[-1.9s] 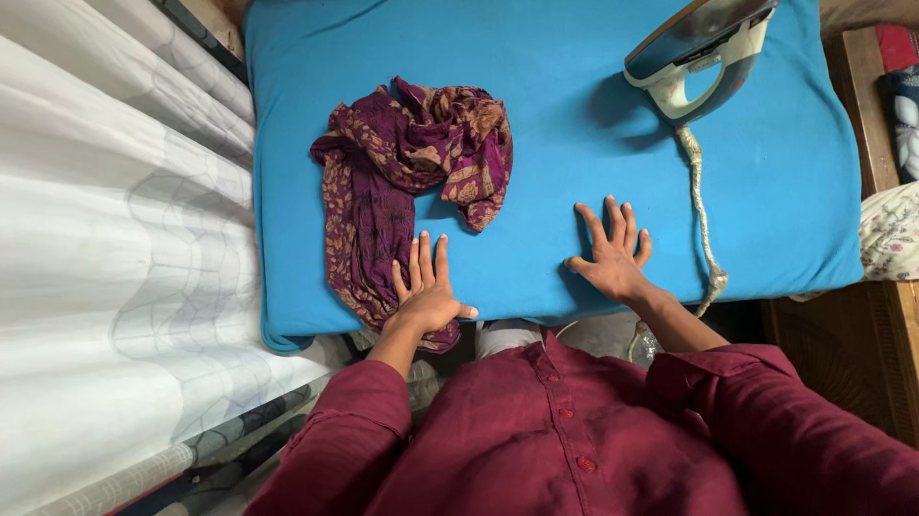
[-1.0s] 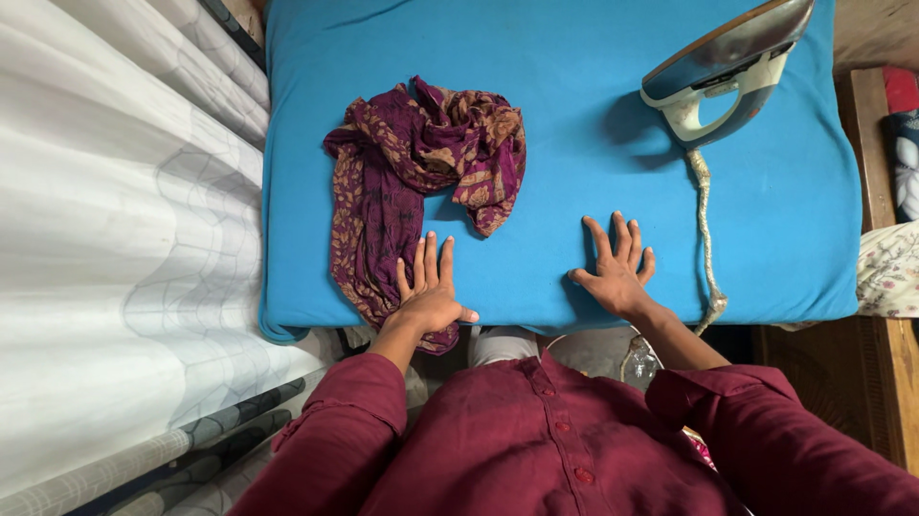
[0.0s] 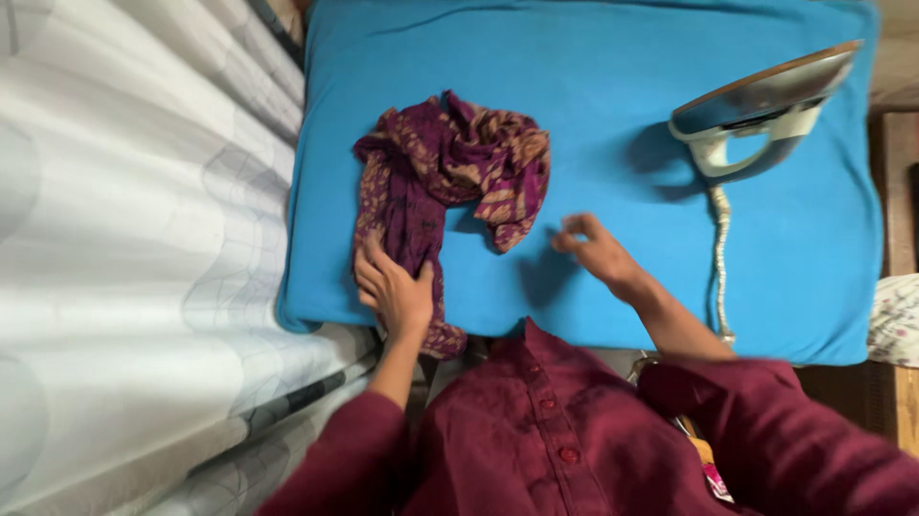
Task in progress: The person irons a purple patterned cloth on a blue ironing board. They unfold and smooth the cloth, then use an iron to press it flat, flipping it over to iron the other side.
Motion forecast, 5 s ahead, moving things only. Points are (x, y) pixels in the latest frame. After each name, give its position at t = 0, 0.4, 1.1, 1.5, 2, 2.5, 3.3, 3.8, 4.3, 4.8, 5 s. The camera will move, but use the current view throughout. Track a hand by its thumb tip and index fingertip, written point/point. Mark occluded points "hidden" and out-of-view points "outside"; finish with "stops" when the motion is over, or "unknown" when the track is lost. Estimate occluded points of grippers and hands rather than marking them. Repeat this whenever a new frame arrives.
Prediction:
purple floral patterned cloth: (435, 175) (457, 184) (509, 215) (490, 206) (502, 190) (494, 190) (508, 230) (495, 249) (495, 244) (518, 268) (521, 263)
left hand: (428, 265)/(372, 237) (430, 296)/(419, 276) (497, 215)/(474, 175) (441, 156)/(438, 168) (455, 170)/(404, 134) (474, 272)/(463, 266) (417, 281)/(415, 267) (364, 310)/(346, 301) (415, 252)/(395, 234) (387, 252)/(367, 247) (420, 208)/(391, 190)
right hand: (558, 238)/(564, 220) (542, 156)/(544, 159) (547, 185)/(541, 140) (591, 200)/(595, 192) (609, 213)/(625, 163) (530, 254)/(522, 250) (620, 256)/(604, 254) (665, 282)/(674, 281) (584, 247)/(583, 237) (698, 303)/(711, 292) (630, 247)/(662, 225)

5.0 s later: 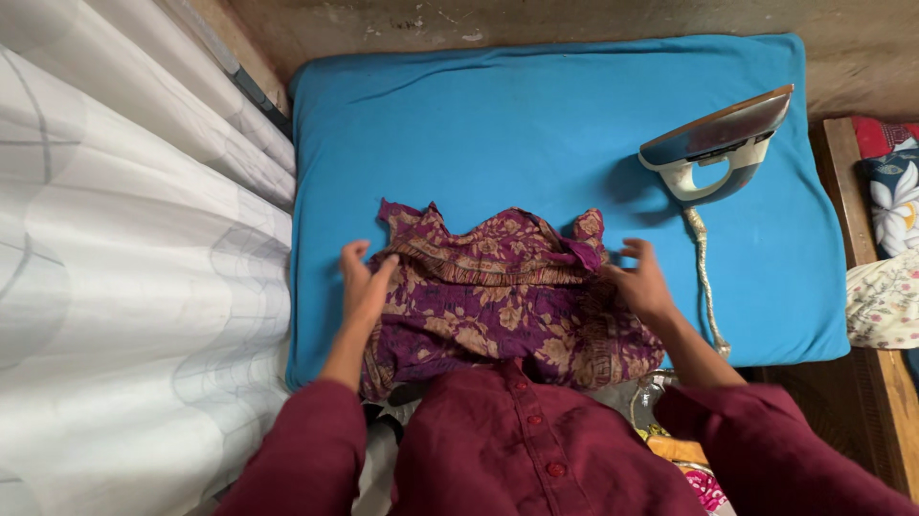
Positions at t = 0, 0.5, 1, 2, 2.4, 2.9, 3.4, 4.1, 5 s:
purple floral patterned cloth: (503, 298) (520, 297) (492, 278) (493, 289) (491, 280) (502, 279) (509, 282) (516, 271) (518, 285)
white and grey corded iron: (715, 146) (715, 146) (715, 146) (715, 146) (715, 146) (715, 146) (715, 146) (738, 143) (881, 208)
left hand: (396, 258)/(365, 243) (393, 232)/(387, 224) (347, 195)/(286, 183) (354, 359)/(306, 325) (380, 279)/(370, 259) (341, 271)/(318, 236) (333, 254)/(322, 252) (447, 278)/(440, 250) (482, 265)/(461, 247)
right hand: (604, 266)/(630, 241) (665, 231)/(677, 234) (626, 283)/(674, 248) (665, 303)/(686, 268) (631, 232)/(630, 225) (652, 285)/(700, 285) (702, 311)/(736, 300) (711, 188)/(723, 173) (808, 257)/(832, 242)

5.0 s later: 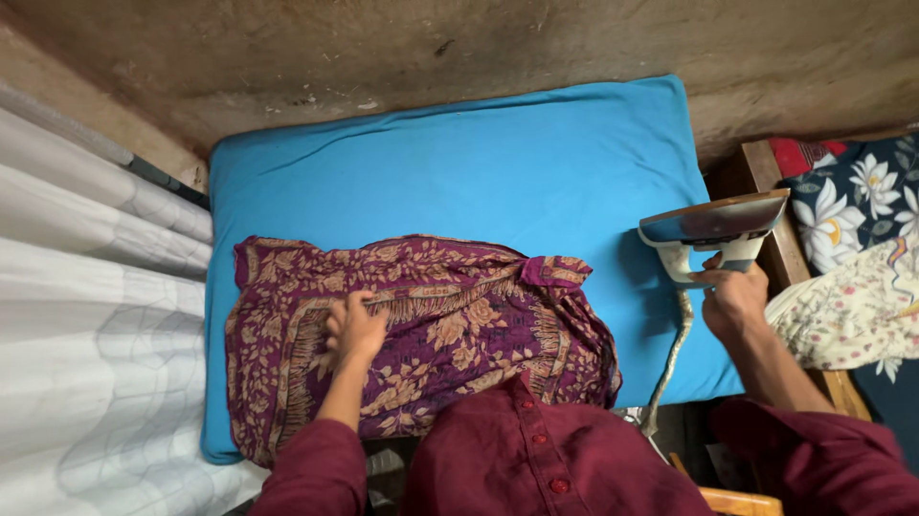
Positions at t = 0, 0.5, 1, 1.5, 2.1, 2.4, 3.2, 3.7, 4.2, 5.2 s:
purple floral patterned cloth: (419, 333) (422, 326) (426, 318) (429, 319) (427, 326) (442, 313) (440, 308) (438, 307) (443, 306) (466, 304)
left hand: (387, 314)/(368, 298) (434, 288)/(423, 252) (438, 276)/(435, 237) (423, 271)/(432, 230) (426, 247)/(420, 245) (403, 195)/(401, 188) (321, 333)/(289, 302) (305, 345)/(273, 319) (304, 350)/(274, 321) (236, 397)/(228, 403)
right hand: (697, 275)/(715, 258) (691, 276)/(703, 264) (691, 277)/(717, 258) (668, 316)/(718, 296) (621, 307)/(624, 302) (661, 313)/(669, 309) (571, 256)/(579, 241) (551, 251)/(560, 229) (590, 209)/(632, 168) (666, 361)/(673, 368)

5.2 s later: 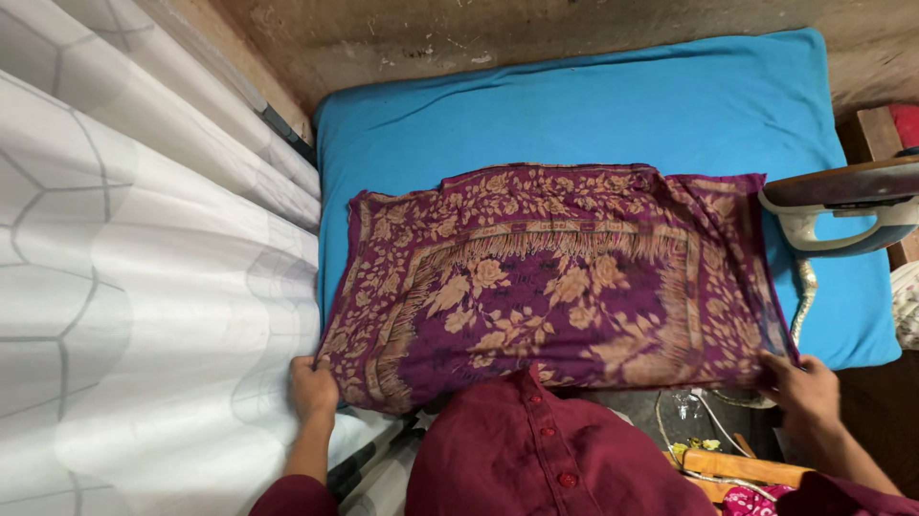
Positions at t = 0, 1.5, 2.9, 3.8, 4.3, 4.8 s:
purple floral patterned cloth: (553, 280) (529, 292) (530, 282) (533, 286) stops
left hand: (323, 357)/(315, 363) (418, 231)/(402, 205) (468, 311)/(453, 286) (436, 353)/(425, 341) (427, 368)/(413, 348) (527, 335)/(522, 310)
right hand: (763, 351)/(769, 359) (677, 318)/(690, 275) (701, 344)/(709, 351) (757, 373)/(760, 384) (749, 385)/(751, 390) (681, 281)/(697, 243)

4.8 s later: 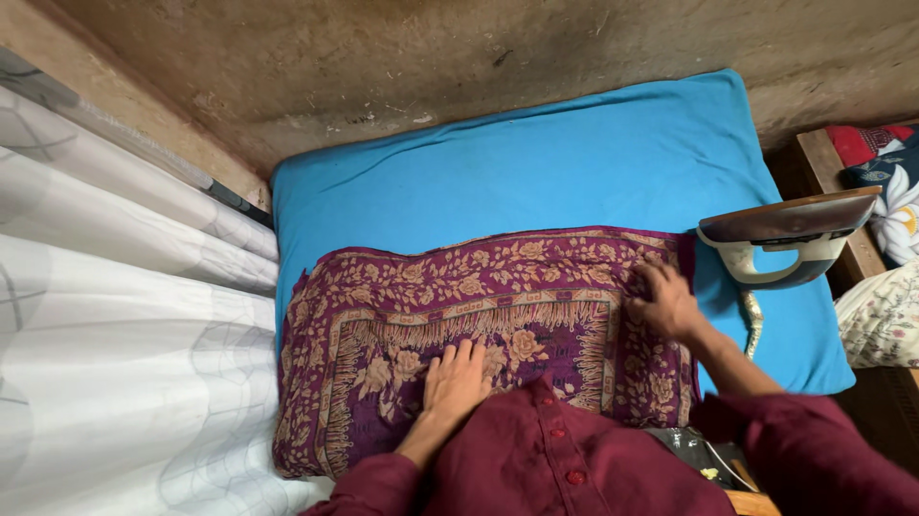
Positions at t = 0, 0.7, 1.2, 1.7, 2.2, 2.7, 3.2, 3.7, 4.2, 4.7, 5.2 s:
purple floral patterned cloth: (488, 330) (490, 328) (492, 327) (490, 329) (483, 336) (483, 335) (482, 330) (486, 317) (486, 306) (475, 315) (465, 319)
left hand: (483, 380)/(476, 353) (438, 380)/(407, 354) (418, 346)/(395, 319) (415, 352)/(388, 326) (440, 358)/(423, 322) (443, 359)/(432, 321) (459, 343)/(442, 308) (448, 276)/(432, 245) (397, 248)/(388, 230) (382, 242)/(373, 233) (304, 290)/(291, 285)
right hand: (631, 304)/(641, 264) (599, 317)/(599, 260) (632, 339)/(651, 296) (628, 389)/(631, 340) (693, 379)/(707, 375) (697, 389)/(705, 400) (668, 355)/(672, 340) (590, 263)/(610, 218) (573, 274)/(570, 238) (573, 258)/(568, 217) (578, 303)/(561, 270)

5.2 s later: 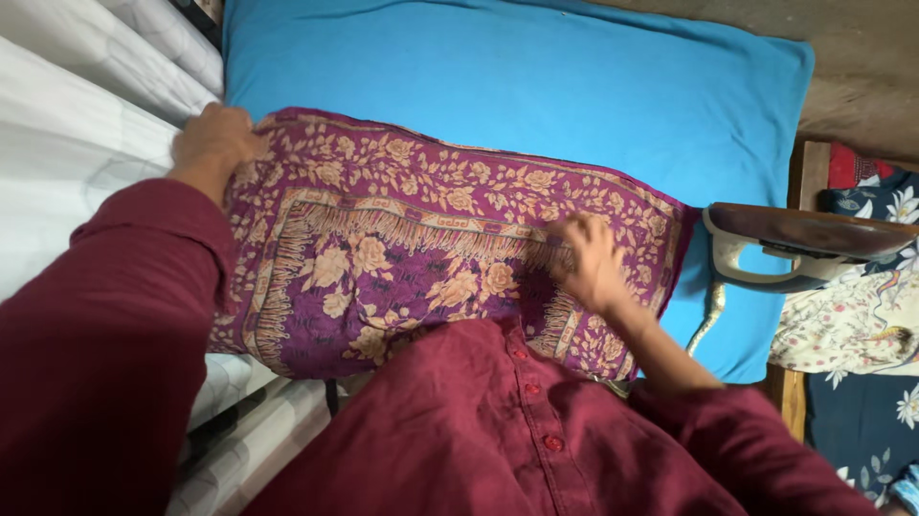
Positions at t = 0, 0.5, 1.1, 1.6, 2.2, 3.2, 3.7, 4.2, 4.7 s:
left hand: (265, 146)/(250, 134) (230, 134)/(221, 115) (195, 136)/(187, 129) (274, 204)/(262, 164) (221, 299)/(198, 302) (255, 327)/(261, 357) (281, 333)/(284, 340) (247, 344)/(249, 348) (269, 296)/(246, 262)
right hand: (559, 268)/(555, 229) (523, 314)/(517, 275) (452, 316)/(445, 266) (455, 319)/(447, 266) (509, 296)/(527, 255) (488, 301)/(487, 293) (488, 307)/(488, 302) (486, 310)/(485, 302) (441, 346)/(441, 299)

